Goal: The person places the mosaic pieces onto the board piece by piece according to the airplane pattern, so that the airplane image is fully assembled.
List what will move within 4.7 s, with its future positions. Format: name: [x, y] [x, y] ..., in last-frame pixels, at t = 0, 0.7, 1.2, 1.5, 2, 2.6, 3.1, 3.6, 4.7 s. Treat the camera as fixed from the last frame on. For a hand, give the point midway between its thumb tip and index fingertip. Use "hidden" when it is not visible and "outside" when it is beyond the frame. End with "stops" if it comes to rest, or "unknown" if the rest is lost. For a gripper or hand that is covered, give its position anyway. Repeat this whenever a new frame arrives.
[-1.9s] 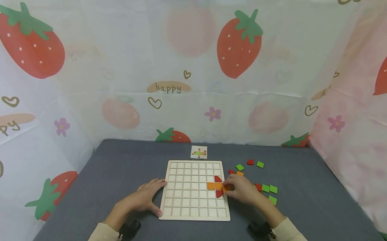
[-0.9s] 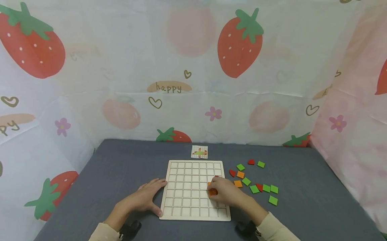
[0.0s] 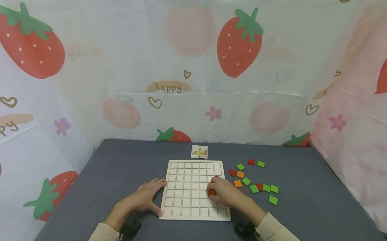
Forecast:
green square tile: [273, 200] [273, 200] hidden hidden hidden [272, 200] [270, 199] [256, 192] [230, 186]
right hand: [205, 189] [222, 187] [244, 188] [253, 189] [259, 193] [262, 196] [260, 195] [247, 188] [223, 182]

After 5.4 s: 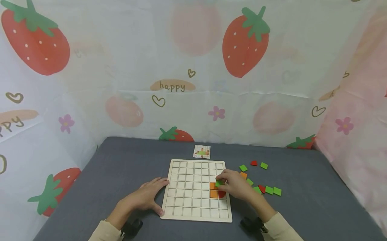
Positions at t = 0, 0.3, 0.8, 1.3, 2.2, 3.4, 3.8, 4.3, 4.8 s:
green square tile: [219, 184] [213, 184] [207, 184] stops
right hand: [213, 180] [208, 181] [201, 181] [201, 182] [201, 182] [248, 178] [260, 181] [265, 185] [266, 186]

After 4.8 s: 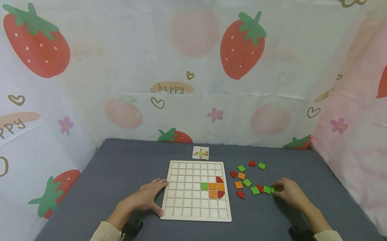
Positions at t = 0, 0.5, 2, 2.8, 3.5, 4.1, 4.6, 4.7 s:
green square tile: [275, 190] [274, 190] [244, 187] [221, 188] [208, 189] [204, 193] stops
right hand: [264, 186] [264, 186] [236, 183] [216, 184] [203, 185] [198, 189] stops

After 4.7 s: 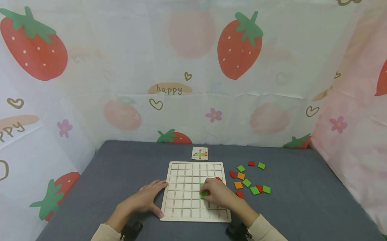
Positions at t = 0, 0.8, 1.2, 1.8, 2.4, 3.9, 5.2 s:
green square tile: [267, 189] [267, 189] [267, 189] hidden hidden [266, 189] [215, 182]
right hand: [199, 190] [211, 184] [225, 181] [244, 179] [255, 180] [257, 186] [209, 178]

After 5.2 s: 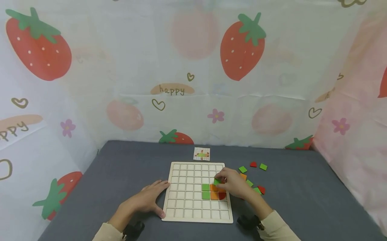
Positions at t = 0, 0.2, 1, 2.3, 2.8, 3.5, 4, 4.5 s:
green square tile: [217, 183] [210, 185] [198, 186] stops
right hand: [211, 179] [205, 181] [192, 182] [195, 182] [210, 179] [229, 178] [240, 182] [246, 187]

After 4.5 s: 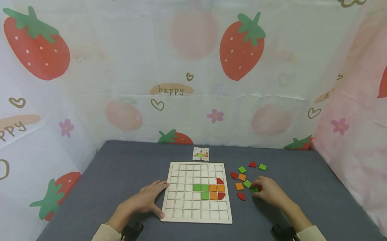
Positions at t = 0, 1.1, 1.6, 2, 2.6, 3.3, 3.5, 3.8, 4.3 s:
green square tile: [255, 191] [255, 192] [252, 190] [244, 189] [228, 188] [212, 188] [209, 190] [204, 190] [198, 193]
right hand: [245, 187] [246, 189] [243, 187] [236, 185] [221, 185] [207, 184] [204, 185] [199, 186] [193, 189]

